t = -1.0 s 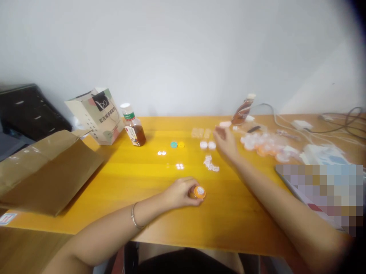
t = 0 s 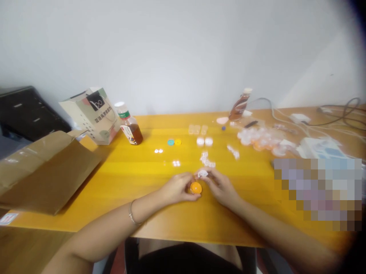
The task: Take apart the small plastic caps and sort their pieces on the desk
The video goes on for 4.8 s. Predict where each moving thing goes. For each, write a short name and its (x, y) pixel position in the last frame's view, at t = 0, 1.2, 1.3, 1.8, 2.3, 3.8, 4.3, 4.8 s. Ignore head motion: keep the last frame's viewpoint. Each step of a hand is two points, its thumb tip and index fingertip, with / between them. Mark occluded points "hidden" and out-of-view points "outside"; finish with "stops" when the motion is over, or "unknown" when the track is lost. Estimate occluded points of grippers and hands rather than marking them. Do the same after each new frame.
stack of small white plastic pieces: (202, 174) (196, 171) (196, 172) (197, 172) (195, 171) hidden (193, 173) (195, 173)
left hand: (200, 196)/(193, 188) (196, 175)/(198, 168) (195, 176)/(198, 169) (193, 177)/(196, 170) (193, 176)/(195, 171) (184, 168)/(190, 164) (192, 174)/(193, 164) (193, 174)/(193, 174)
right hand: (203, 177)/(199, 176) (199, 169)/(195, 171) (198, 171)/(193, 171) (198, 172)/(194, 172) (197, 174)/(196, 172) (213, 156)/(214, 158) (203, 168)/(202, 171) (197, 175)/(195, 174)

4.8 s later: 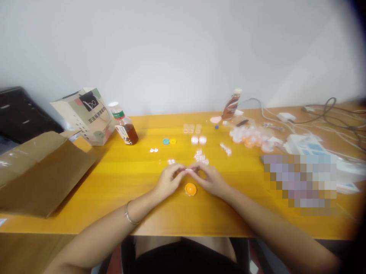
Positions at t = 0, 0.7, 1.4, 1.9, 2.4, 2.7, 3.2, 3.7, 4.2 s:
left hand: (187, 171)/(187, 171) (189, 171)/(191, 172) (186, 168)/(183, 161) (188, 170)/(188, 173) (189, 170)/(186, 175) (187, 172)/(188, 166) (191, 176)/(190, 170) (183, 169)/(187, 164) (183, 170)/(186, 158)
right hand: (190, 172)/(189, 171) (192, 169)/(194, 174) (193, 166)/(193, 169) (191, 170)/(192, 175) (191, 171)/(193, 177) (193, 167)/(200, 175) (191, 169)/(196, 177) (206, 151)/(207, 154) (198, 157)/(197, 158)

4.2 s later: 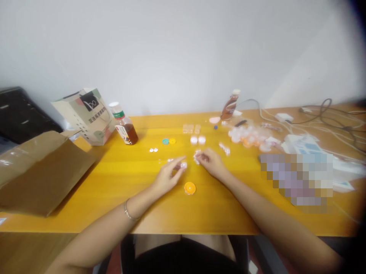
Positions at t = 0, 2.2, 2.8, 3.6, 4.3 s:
orange plastic disc: (190, 188) (190, 188) (190, 185) (198, 152) (187, 140)
left hand: (183, 169)/(185, 157) (191, 196)/(192, 181) (188, 194)/(184, 184) (188, 193)/(189, 183) (188, 194)/(191, 182)

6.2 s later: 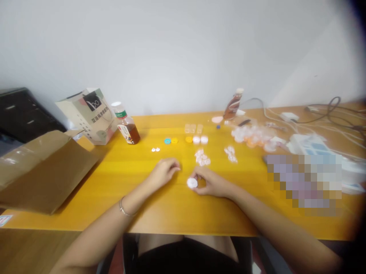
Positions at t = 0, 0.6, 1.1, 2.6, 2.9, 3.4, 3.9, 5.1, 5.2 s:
left hand: (179, 168)/(179, 170) (173, 164)/(174, 164) (193, 184)/(196, 183) (175, 162)/(174, 163) (168, 161)/(168, 162) (172, 161)/(173, 161) (188, 178)/(187, 178) (189, 179)/(187, 179) (187, 177)/(186, 176)

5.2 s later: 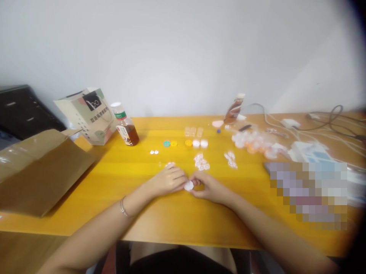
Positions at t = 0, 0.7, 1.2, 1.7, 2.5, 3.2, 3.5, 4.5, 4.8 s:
large white plastic disc: (189, 186) (188, 185) (190, 184) (166, 148) (159, 144) stops
small white plastic disc: hidden hidden hidden (188, 186) (188, 186) (191, 193) (181, 180) (159, 152) (159, 152)
left hand: (185, 182)/(184, 180) (156, 164)/(157, 167) (185, 188)/(187, 187) (164, 151)/(164, 151) (171, 154)/(171, 154) (190, 193)/(190, 192) (169, 163)/(170, 164) (160, 151)/(160, 151) (172, 165)/(170, 160)
right hand: (192, 190)/(192, 186) (192, 191)/(191, 186) (192, 189)/(190, 184) (194, 178)/(191, 171) (229, 148)/(226, 149) unknown

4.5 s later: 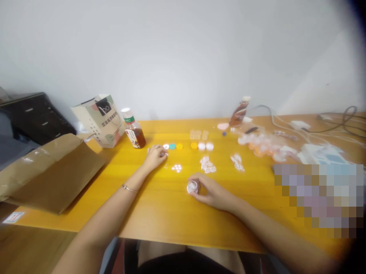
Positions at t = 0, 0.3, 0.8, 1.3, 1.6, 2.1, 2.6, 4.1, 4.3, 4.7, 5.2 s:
left hand: (167, 154)/(167, 153) (179, 167)/(176, 162) (192, 195)/(190, 188) (196, 196)/(195, 191) (193, 196)/(194, 189) (194, 197)/(192, 191) (194, 197)/(195, 188) (194, 198)/(194, 190) stops
right hand: (193, 191)/(189, 183) (193, 191)/(190, 181) (189, 189)/(197, 183) (194, 192)/(191, 190) (193, 191)/(190, 185) (196, 192)/(192, 188) (197, 193)/(190, 183) (196, 193)/(194, 190) (195, 194)/(195, 191) (196, 195)/(193, 189) (196, 190)/(195, 188)

